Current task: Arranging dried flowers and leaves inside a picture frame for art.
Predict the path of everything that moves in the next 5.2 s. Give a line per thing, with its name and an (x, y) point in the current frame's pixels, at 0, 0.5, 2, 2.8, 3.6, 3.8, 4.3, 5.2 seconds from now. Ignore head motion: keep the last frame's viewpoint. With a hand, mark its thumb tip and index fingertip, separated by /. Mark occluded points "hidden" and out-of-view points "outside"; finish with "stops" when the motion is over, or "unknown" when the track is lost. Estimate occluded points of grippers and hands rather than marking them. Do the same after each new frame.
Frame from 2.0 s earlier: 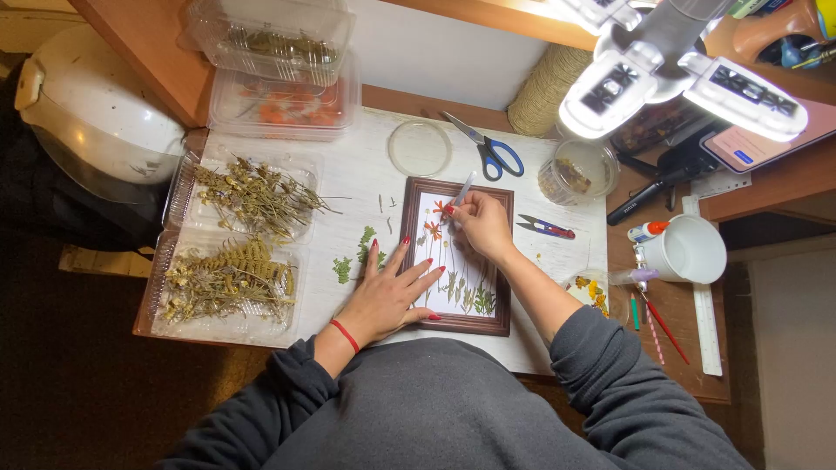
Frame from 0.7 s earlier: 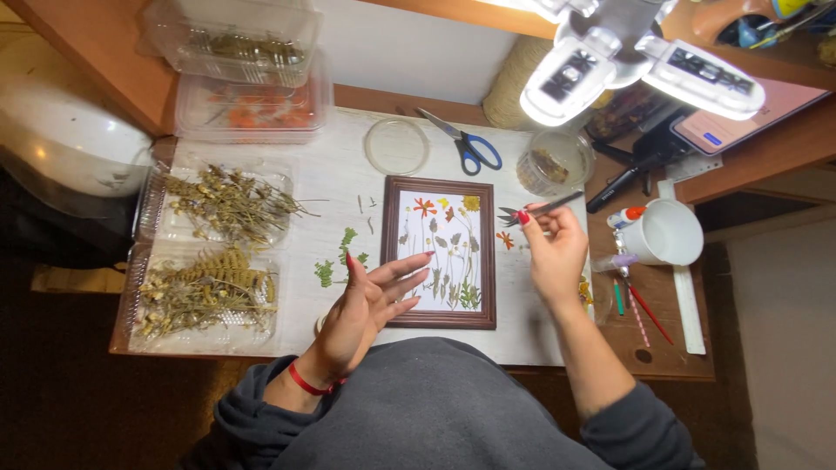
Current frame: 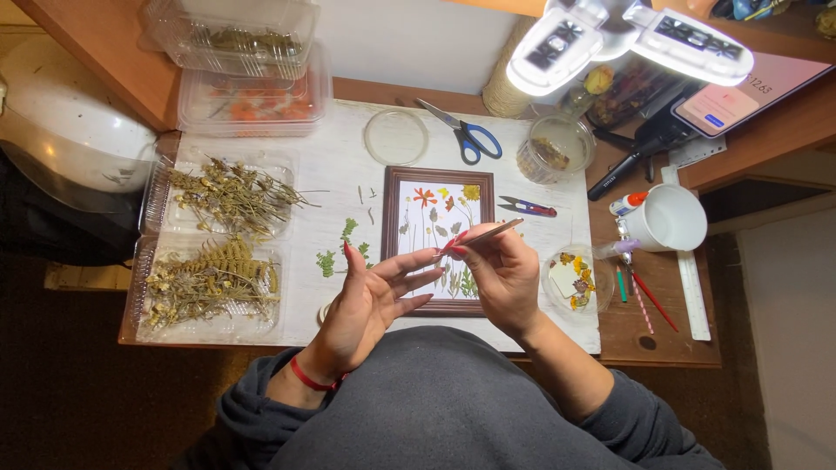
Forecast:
metal tweezers: (481, 236) (477, 237) (463, 230) (432, 185) (385, 200) (378, 204) (377, 207) (377, 211)
left hand: (346, 246)/(436, 254) (351, 249)/(432, 258) (348, 247)/(420, 251) (388, 266)/(388, 241) (404, 271)/(404, 238) (409, 272)/(404, 237) (413, 275)/(401, 233) (421, 273)/(404, 227)
right hand: (460, 253)/(460, 241) (456, 252)/(457, 245) (447, 242)/(448, 235) (431, 203)/(428, 197) (397, 203)/(392, 202) (393, 206)/(387, 205) (395, 205)/(384, 206) (391, 210)/(382, 206)

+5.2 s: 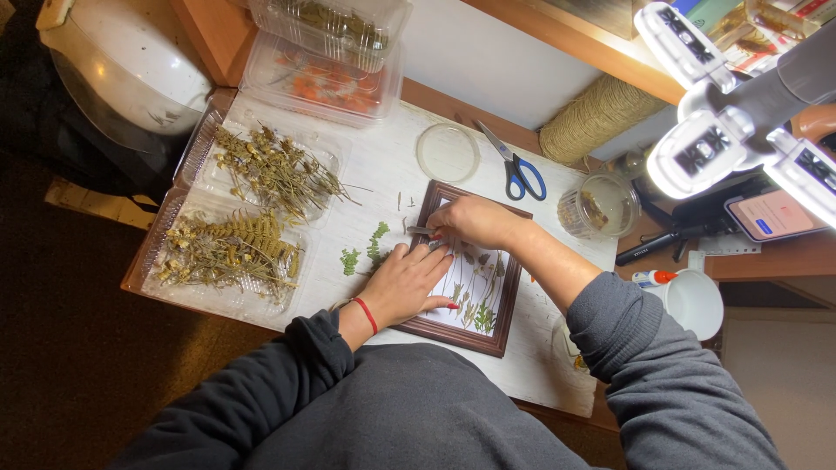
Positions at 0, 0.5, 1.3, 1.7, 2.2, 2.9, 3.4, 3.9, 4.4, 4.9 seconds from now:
metal tweezers: (425, 231) (424, 234) (432, 229) (463, 208) (486, 222) (488, 248) stops
left hand: (452, 306)/(447, 255) (456, 305)/(449, 253) (456, 299)/(447, 253) (456, 299)/(450, 250) (439, 296)/(430, 253) (413, 263)/(422, 238) (424, 259)/(447, 233) (424, 261)/(448, 236) (425, 266)/(453, 237) (435, 263)/(450, 236)
right hand: (440, 235)/(430, 227) (440, 236)/(430, 232) (445, 234)/(436, 225) (461, 217)/(464, 212) (477, 234)/(479, 231) (473, 247)/(477, 247) stops

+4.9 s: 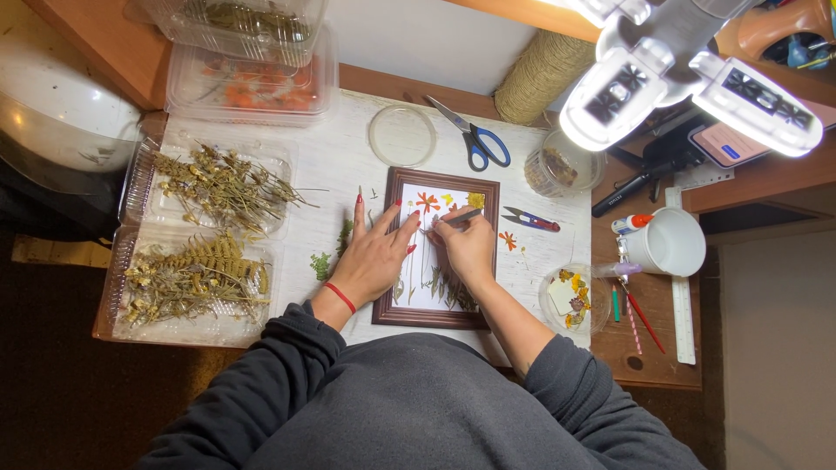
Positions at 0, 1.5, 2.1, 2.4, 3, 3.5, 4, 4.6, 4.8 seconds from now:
metal tweezers: (455, 221) (454, 217) (452, 217) (452, 216) (457, 216) (542, 213) (554, 216) stops
left hand: (406, 243)/(414, 213) (409, 246)/(420, 213) (406, 239)/(415, 210) (408, 243)/(420, 213) (410, 243)/(421, 214) (401, 246)/(407, 224) (390, 269)/(392, 242) (388, 269)/(388, 244) (385, 269)/(384, 243)
right hand: (439, 223)/(445, 222) (438, 219)/(446, 215) (437, 219)/(445, 217) (437, 219)/(446, 215) (439, 220)/(450, 216) (525, 216)/(540, 205) (543, 229)/(547, 225) (532, 231)/(536, 228) (536, 228)/(539, 225)

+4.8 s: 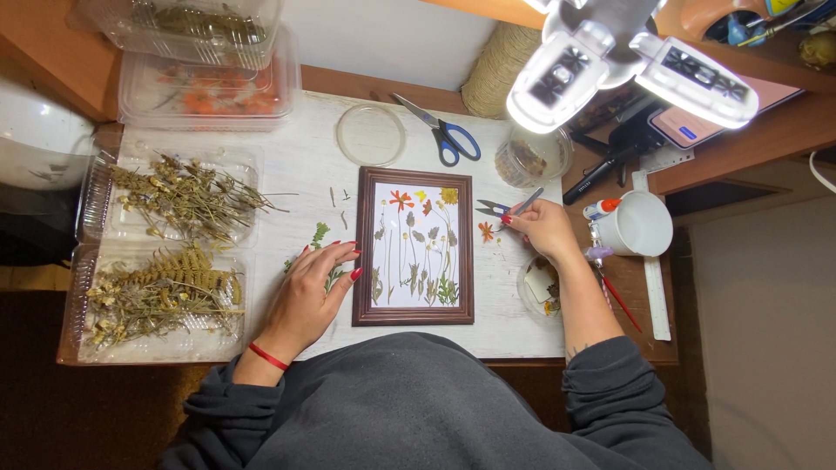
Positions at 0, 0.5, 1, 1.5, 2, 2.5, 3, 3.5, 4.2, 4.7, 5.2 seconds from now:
metal tweezers: (521, 208) (437, 190) (404, 186) (403, 188) (405, 190) (407, 191) (407, 192) (407, 192) (451, 200) (461, 206) (462, 210)
small orange pressed flower: (487, 231) (408, 224) (383, 225) stops
left hand: (354, 274)/(352, 247) (358, 284)/(359, 257) (363, 285)/(362, 259) (364, 286)/(365, 258) (368, 282)/(367, 255) (387, 281)/(381, 240) (397, 288)/(382, 233) stops
right hand: (507, 220)/(510, 217) (431, 208)/(430, 202) (400, 204)/(402, 201) (398, 206)/(399, 201) (399, 208)/(405, 204) (399, 210)/(406, 205) (400, 210)/(406, 205) (401, 209)/(405, 204) (440, 219)/(440, 210) (448, 223)/(449, 215) (449, 227)/(449, 219)

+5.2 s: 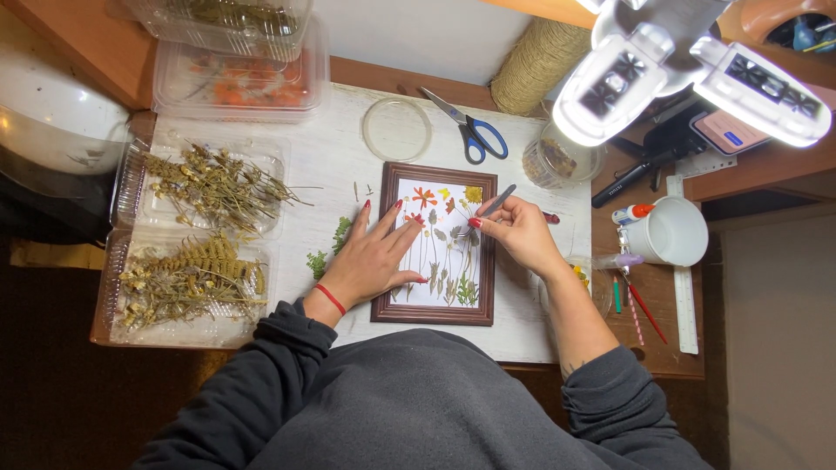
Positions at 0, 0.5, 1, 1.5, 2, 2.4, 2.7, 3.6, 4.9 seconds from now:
metal tweezers: (492, 206) (469, 198) (474, 207) (487, 215) (489, 216) (490, 216) (491, 216) (522, 234) (503, 327)
roll of white tape: hidden hidden hidden (312, 312) (312, 312) (312, 312) (312, 312) (335, 313) (389, 416)
left hand: (424, 282)/(416, 223) (399, 308)/(390, 253) (401, 330)/(404, 284) (404, 330)/(410, 283) (405, 332)/(410, 281) (406, 332)/(411, 280) (406, 333)/(410, 281) (345, 315)/(335, 291) (396, 440)/(401, 402)
right hand: (478, 223)/(478, 215) (457, 214)/(450, 218) (465, 220)/(467, 230) (473, 231)/(475, 241) (476, 231)/(476, 239) (477, 232)/(480, 243) (478, 232)/(481, 242) (507, 246)/(506, 249) (491, 342)/(484, 333)

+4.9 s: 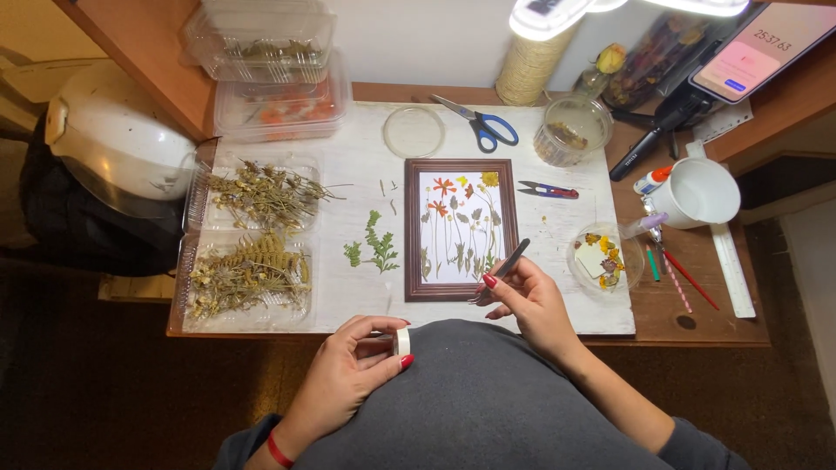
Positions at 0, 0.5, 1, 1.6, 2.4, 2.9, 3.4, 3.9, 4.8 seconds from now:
metal tweezers: (504, 268) (488, 273) (467, 302) (474, 308) (462, 304) (450, 318) (453, 321) (458, 296) (457, 326)
roll of white tape: (401, 343) (426, 333) (428, 334) (430, 341) (432, 331) (428, 321) (430, 317) (436, 316) (426, 317)
left hand: (406, 358)/(410, 329) (430, 354)/(428, 314) (429, 353)/(439, 335) (434, 364)/(431, 308) (435, 350)/(435, 303) (425, 325)/(436, 301) (433, 339)/(437, 297) (432, 334)/(438, 291) (433, 337)/(425, 296)
right hand: (493, 281)/(489, 278) (481, 296)/(471, 295) (443, 340)/(443, 317) (449, 324)/(446, 320) (446, 315)/(439, 313) (439, 318)/(431, 299) (441, 311)/(441, 297) (444, 308)/(445, 308) (446, 317)/(437, 297)

